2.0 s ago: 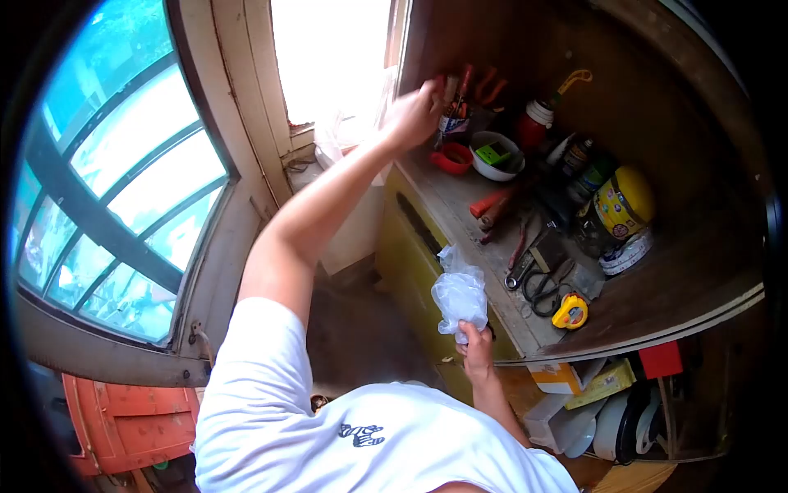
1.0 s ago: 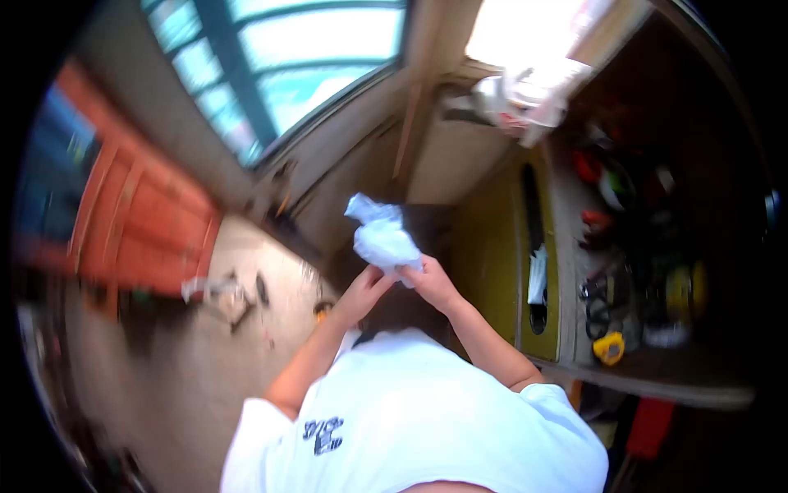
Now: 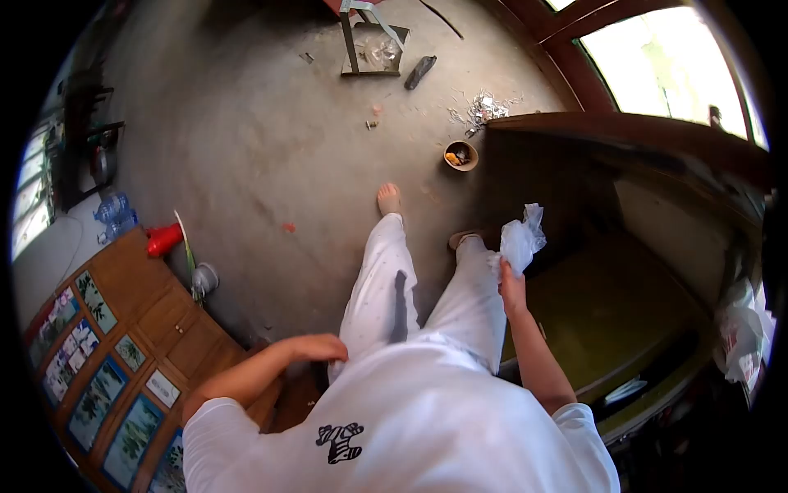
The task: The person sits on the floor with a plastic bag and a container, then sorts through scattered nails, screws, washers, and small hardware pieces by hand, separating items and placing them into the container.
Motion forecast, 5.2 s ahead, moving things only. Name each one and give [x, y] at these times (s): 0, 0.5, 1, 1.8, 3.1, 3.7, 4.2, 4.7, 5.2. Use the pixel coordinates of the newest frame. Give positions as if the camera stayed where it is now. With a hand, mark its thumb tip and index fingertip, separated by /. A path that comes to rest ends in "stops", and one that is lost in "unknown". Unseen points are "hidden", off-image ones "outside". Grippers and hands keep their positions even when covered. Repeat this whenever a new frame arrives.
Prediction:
white plastic bag: [521, 242] [495, 164] [486, 160] [432, 139] [435, 129] stops
red wooden door with glass pane: [628, 133] [628, 133] [628, 133] [628, 133] [628, 133] [628, 133] [541, 140] [549, 174] [562, 201]
left hand: [347, 359]/[346, 365] [467, 305]/[471, 294] [452, 314]/[450, 316] [432, 120]/[431, 123] [422, 130]/[425, 126] [411, 125]/[413, 125] [447, 156]/[433, 164] [446, 152]/[440, 158] [462, 137]/[460, 138]
right hand: [504, 258]/[499, 267] [480, 159]/[474, 164] [477, 152]/[469, 151] [434, 143]/[442, 128] [422, 124]/[418, 125] [439, 119]/[437, 113] [487, 128]/[490, 129] [485, 183]/[496, 180] [513, 206]/[514, 207]

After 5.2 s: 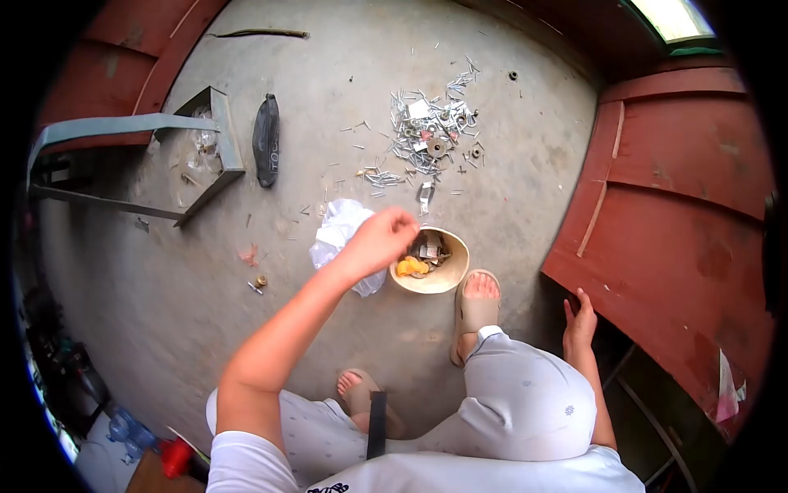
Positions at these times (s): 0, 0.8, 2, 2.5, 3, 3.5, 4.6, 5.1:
red wooden door with glass pane: [671, 234] [671, 210] stops
bunch of nails and small hardware: [428, 129] [430, 130] [432, 143] [435, 147] [442, 158] [425, 258] [423, 168] [424, 166]
large round metal washer: [437, 147] [437, 147] [432, 155] [440, 146] [450, 163] [428, 276] [429, 266] [429, 266]
left hand: [414, 232]/[411, 232] [413, 126]/[408, 120] [424, 161]/[410, 126] [430, 148]/[420, 132] [434, 166]/[425, 149] [426, 276]/[414, 252] [401, 187]/[389, 163] [414, 175]/[409, 154]
right hand: [582, 289]/[581, 287] [455, 124]/[450, 106] [440, 161]/[437, 120] [440, 153]/[440, 125] [448, 174]/[444, 147] [442, 268]/[425, 245] [432, 179]/[437, 152] [431, 177]/[424, 156]

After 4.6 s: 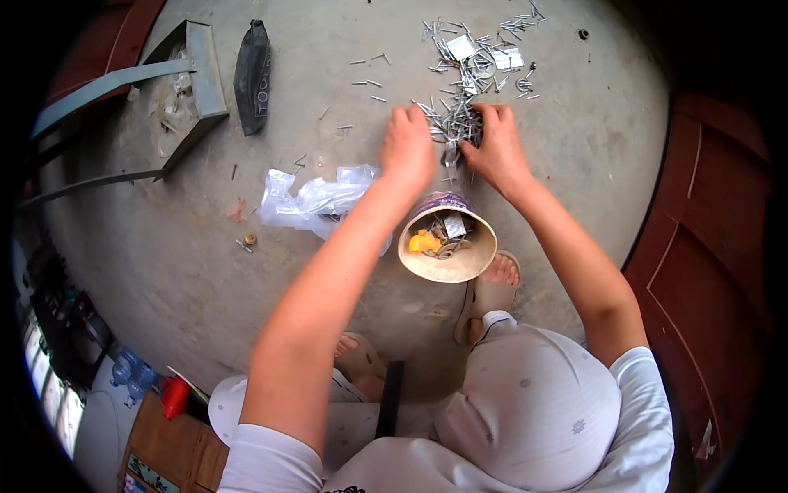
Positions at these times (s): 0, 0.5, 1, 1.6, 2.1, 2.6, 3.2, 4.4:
bunch of nails and small hardware: [457, 123] [459, 121] [455, 248] [478, 59] stops
small dark metal nut: [582, 33] [582, 33] [582, 33] [582, 33] [588, 30] [546, 37] stops
left hand: [426, 144]/[413, 112] [445, 131]/[441, 103] [450, 268]/[437, 234] [370, 98]/[358, 90] [369, 93]/[342, 94] [384, 85]/[334, 94] [387, 84]/[344, 96] [386, 84]/[343, 96]
right hand: [467, 140]/[478, 107] [465, 137]/[460, 108] [472, 265]/[455, 230] [482, 122]/[485, 117] [590, 32]/[593, 27] outside outside [584, 57]/[585, 57]

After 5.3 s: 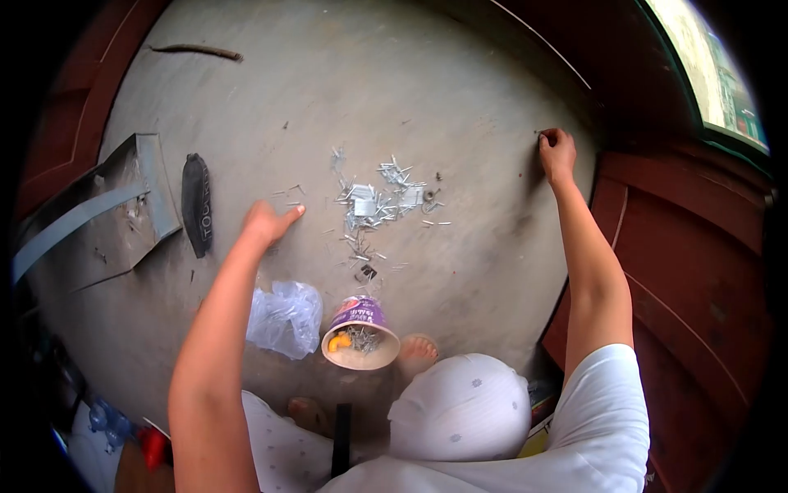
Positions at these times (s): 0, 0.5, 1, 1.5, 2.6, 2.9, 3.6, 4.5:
bunch of nails and small hardware: [379, 200] [373, 206] [360, 216] [372, 231] [379, 227] [380, 234] [346, 274] [368, 243]
left hand: [301, 211]/[266, 221] [304, 210]/[270, 218] [354, 182]/[346, 169] [363, 246]/[354, 219] [368, 237]/[361, 210] [372, 246]/[368, 222] [332, 299]/[327, 285] [366, 261]/[356, 243]
right hand: [543, 135]/[546, 133] [425, 175]/[426, 168] [373, 189]/[374, 177] [396, 236]/[399, 206] [388, 235]/[392, 217] [383, 244]/[382, 228] [384, 257]/[380, 246] [376, 253]/[373, 236]

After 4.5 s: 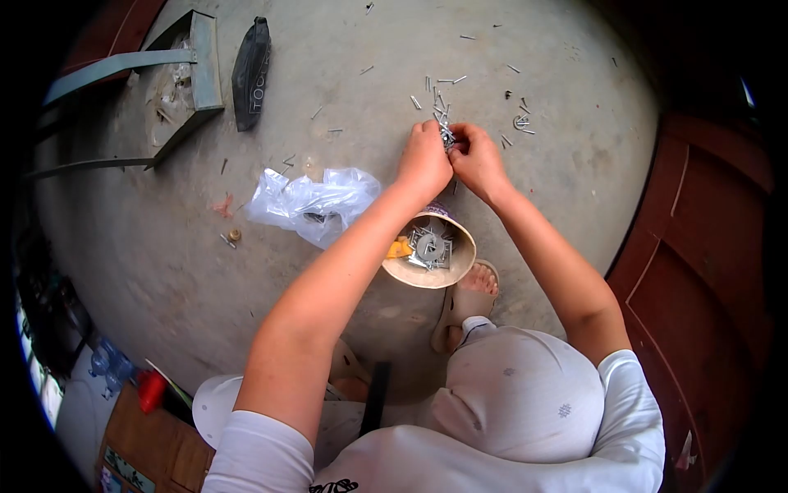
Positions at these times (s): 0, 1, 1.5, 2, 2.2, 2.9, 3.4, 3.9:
purple paper tub: [430, 248] [424, 250] [420, 250] [422, 248] [421, 249] [413, 256] [439, 263] [439, 263]
brass tap valve with T-handle: [232, 237] [232, 237] [232, 237] [232, 237] [239, 236] [269, 242] [519, 303] [551, 308]
bunch of nails and small hardware: [447, 136] [417, 255] [409, 262] [410, 259] [411, 259] [412, 258] [443, 270] [443, 270]
yellow plastic hose connector: [399, 248] [395, 251] [392, 254] [394, 252] [394, 250] [390, 256] [406, 262] [406, 262]
left hand: [447, 151]/[436, 130] [269, 147]/[235, 136] [193, 108]/[210, 110] [230, 238]/[211, 239] [249, 239]/[233, 236] [263, 245]/[276, 248] [496, 320]/[502, 308] [379, 283]/[380, 273]
right hand: [456, 148]/[453, 130] [455, 231]/[446, 220] [436, 232]/[428, 224] [439, 215]/[432, 209] [434, 213]/[427, 209] [439, 251]/[430, 241] [519, 307]/[507, 286] [559, 308]/[539, 289]

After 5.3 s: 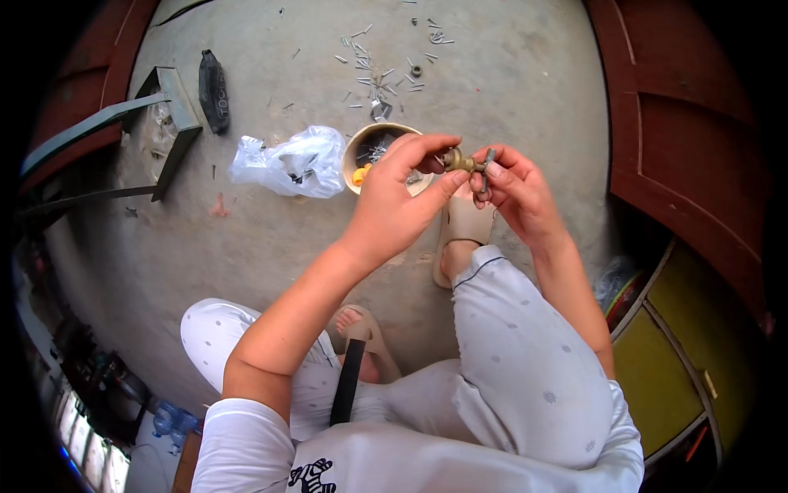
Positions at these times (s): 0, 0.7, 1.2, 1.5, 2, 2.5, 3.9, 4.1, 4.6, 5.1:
purple paper tub: [380, 154] [380, 154] [380, 154] [380, 154] [380, 154] [380, 154] [399, 130] [399, 151] [396, 176] [384, 217]
brass tap valve with T-handle: [467, 164] [459, 166] [460, 167] [461, 179] [457, 172] [489, 152] [509, 114] stops
bunch of nails and small hardware: [378, 149] [378, 149] [378, 149] [378, 149] [378, 149] [378, 149] [399, 85] [403, 103] stops
yellow plastic hose connector: [361, 175] [361, 175] [361, 175] [361, 175] [361, 175] hidden [355, 98] stops
left hand: [463, 181]/[456, 149] [452, 175]/[439, 155] [464, 189]/[446, 159] [464, 200]/[445, 170] [450, 171]/[441, 185] [388, 182]/[361, 149] [398, 131]/[370, 146] [397, 158]/[370, 167] [394, 191]/[367, 185] [336, 204]/[343, 183]
right hand: [494, 167]/[473, 159] [483, 167]/[467, 158] [484, 160]/[465, 158] [487, 160]/[459, 171] [472, 166]/[452, 163] [497, 152]/[487, 147] [430, 137]/[428, 151] [429, 161]/[426, 172] [422, 189]/[426, 192] [445, 213]/[433, 199]

